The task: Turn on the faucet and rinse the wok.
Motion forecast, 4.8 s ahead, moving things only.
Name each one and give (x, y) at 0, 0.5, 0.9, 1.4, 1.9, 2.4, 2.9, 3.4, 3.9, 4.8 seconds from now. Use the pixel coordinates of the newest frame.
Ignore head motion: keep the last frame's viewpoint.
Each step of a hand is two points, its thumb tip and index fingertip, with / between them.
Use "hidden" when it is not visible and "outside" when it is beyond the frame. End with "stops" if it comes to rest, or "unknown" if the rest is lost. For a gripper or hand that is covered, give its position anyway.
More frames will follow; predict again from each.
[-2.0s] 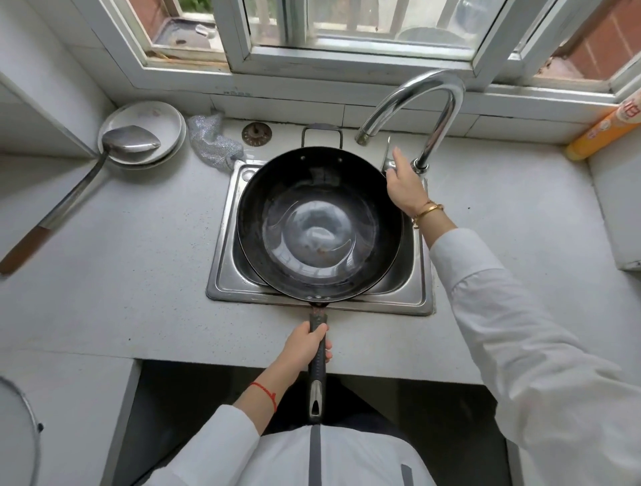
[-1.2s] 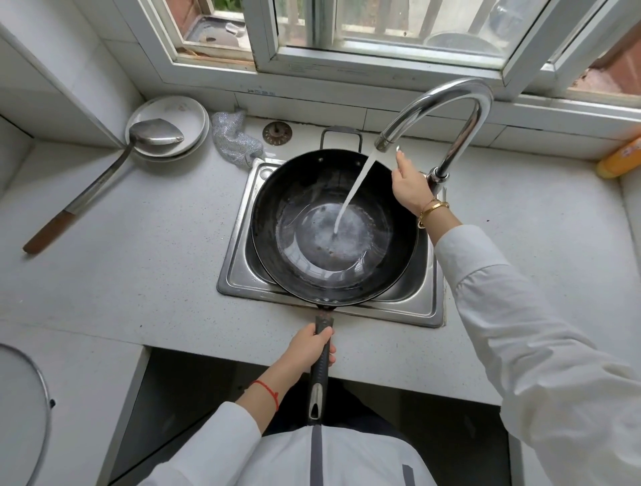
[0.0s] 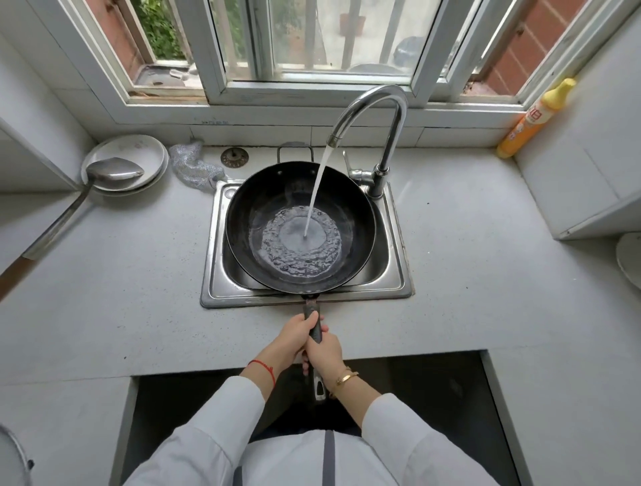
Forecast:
black wok with long handle: (301, 227) (305, 232) (300, 212) (300, 218) (294, 212) (296, 213) (286, 213) (292, 221) (280, 214) (263, 196)
left hand: (316, 314)/(323, 321) (323, 317)/(332, 325) (327, 308)/(328, 318) (328, 303)/(335, 313) (334, 299)/(333, 314) (331, 295)/(339, 305) (334, 297)/(333, 314) (331, 305)/(337, 314) (327, 306)/(327, 316) (307, 295)/(302, 304)
right hand: (303, 332)/(300, 344) (311, 334)/(309, 347) (314, 330)/(308, 344) (314, 324)/(315, 334) (319, 327)/(316, 340) (319, 321)/(321, 330) (317, 325)/(317, 339) (315, 327)/(317, 337) (310, 330)/(308, 336) (285, 316)/(303, 334)

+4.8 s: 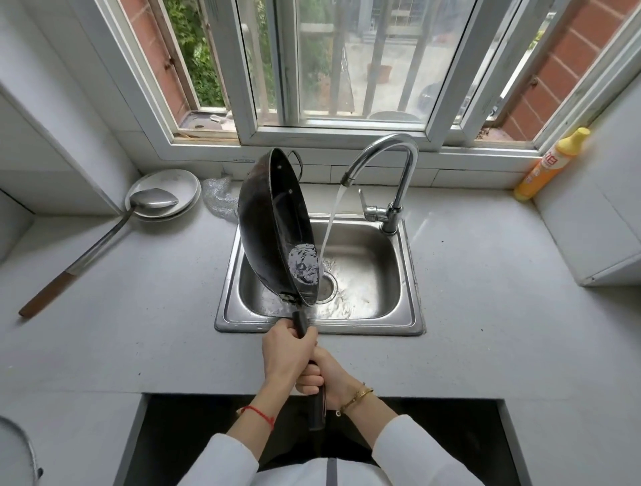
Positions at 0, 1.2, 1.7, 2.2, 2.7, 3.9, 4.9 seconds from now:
black wok with long handle: (278, 228) (309, 244) (304, 241) (307, 248) (305, 242) (294, 221) (300, 232)
left hand: (314, 326)/(308, 334) (336, 332)/(344, 332) (339, 333)/(345, 333) (339, 334)/(344, 336) (342, 332)/(342, 341) (320, 306)/(333, 311) (323, 312)/(324, 320)
right hand: (291, 345)/(306, 364) (318, 350)/(319, 355) (320, 350)/(322, 354) stops

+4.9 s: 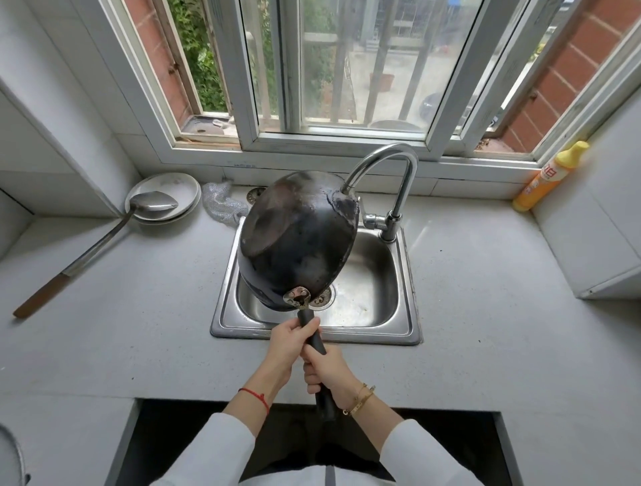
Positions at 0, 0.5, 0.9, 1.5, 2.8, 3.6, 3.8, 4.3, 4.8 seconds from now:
black wok with long handle: (298, 238) (317, 240) (321, 238) (323, 243) (325, 244) (323, 261) (325, 256) (324, 238) (317, 244)
left hand: (319, 320)/(320, 328) (334, 319)/(334, 326) (340, 317)/(338, 323) (338, 322)/(335, 328) (338, 322)/(336, 330) (337, 342)/(336, 350) (340, 337)/(338, 344) (338, 315)/(337, 323) (335, 321)/(335, 330)
right hand: (298, 347)/(307, 358) (312, 345)/(324, 357) (317, 342)/(328, 356) (314, 345)/(322, 361) (315, 341)/(321, 362) (312, 365)/(320, 387) (315, 360)/(322, 382) (313, 337)/(324, 355) (311, 347)/(321, 363)

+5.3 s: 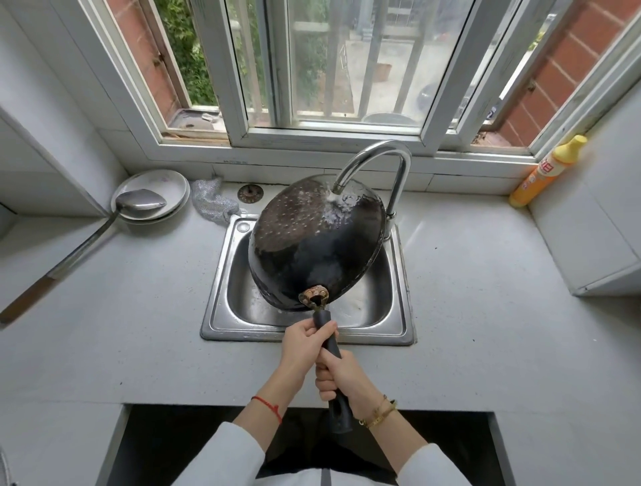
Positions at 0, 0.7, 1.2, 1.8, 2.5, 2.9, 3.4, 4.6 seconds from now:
black wok with long handle: (317, 241) (295, 245) (275, 239) (300, 232) (298, 247) (294, 250) (289, 255) (289, 260)
left hand: (336, 322)/(335, 330) (320, 328)/(324, 335) (316, 328)/(326, 331) (335, 327)/(340, 323) (322, 332)/(337, 329) (310, 333)/(324, 332) (307, 343)/(318, 340) (316, 355)/(323, 352)
right hand: (309, 350)/(321, 367) (301, 357)/(308, 371) (308, 361)/(310, 369) (320, 344)/(319, 354) (307, 356)/(308, 364) (296, 356)/(299, 364) (292, 360)/(291, 372) (296, 373)/(296, 384)

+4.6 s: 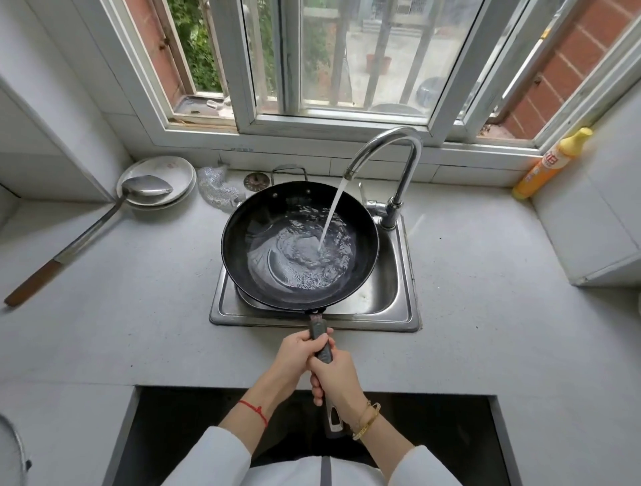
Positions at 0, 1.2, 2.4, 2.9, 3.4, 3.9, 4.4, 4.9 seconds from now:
left hand: (327, 338)/(334, 336) (325, 338)/(328, 336) (315, 350)/(319, 346) stops
right hand: (308, 355)/(308, 366) (305, 354)/(303, 362) (292, 362)/(297, 369) (335, 332)/(346, 344) (366, 214)/(360, 188) (364, 209)/(358, 183) (376, 222)/(371, 204) (305, 367)/(309, 371)

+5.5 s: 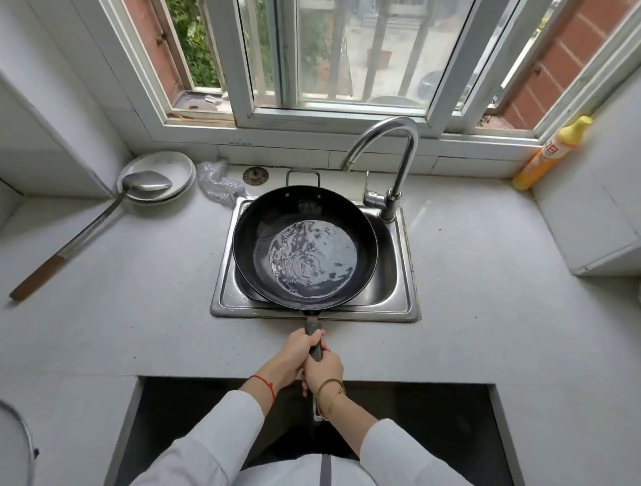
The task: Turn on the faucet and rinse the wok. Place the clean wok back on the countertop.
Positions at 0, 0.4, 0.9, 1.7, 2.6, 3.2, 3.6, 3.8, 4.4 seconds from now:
black wok with long handle: (306, 248) (309, 250) (293, 240) (296, 238) (285, 218) (284, 176) (289, 173) (286, 176) (289, 181)
left hand: (319, 335)/(324, 336) (326, 336)/(330, 337) (325, 331)/(325, 335) (329, 322)/(328, 330) (314, 323)/(308, 321) (294, 294)/(284, 288) (291, 295)/(278, 288) (288, 298)/(277, 291) (293, 299)/(282, 292)
right hand: (307, 349)/(305, 358) (308, 350)/(311, 358) (306, 345)/(306, 357) (309, 340)/(310, 347) (295, 339)/(299, 347) (273, 302)/(287, 332) (272, 306)/(285, 338) (268, 307)/(286, 341) (274, 308)/(292, 343)

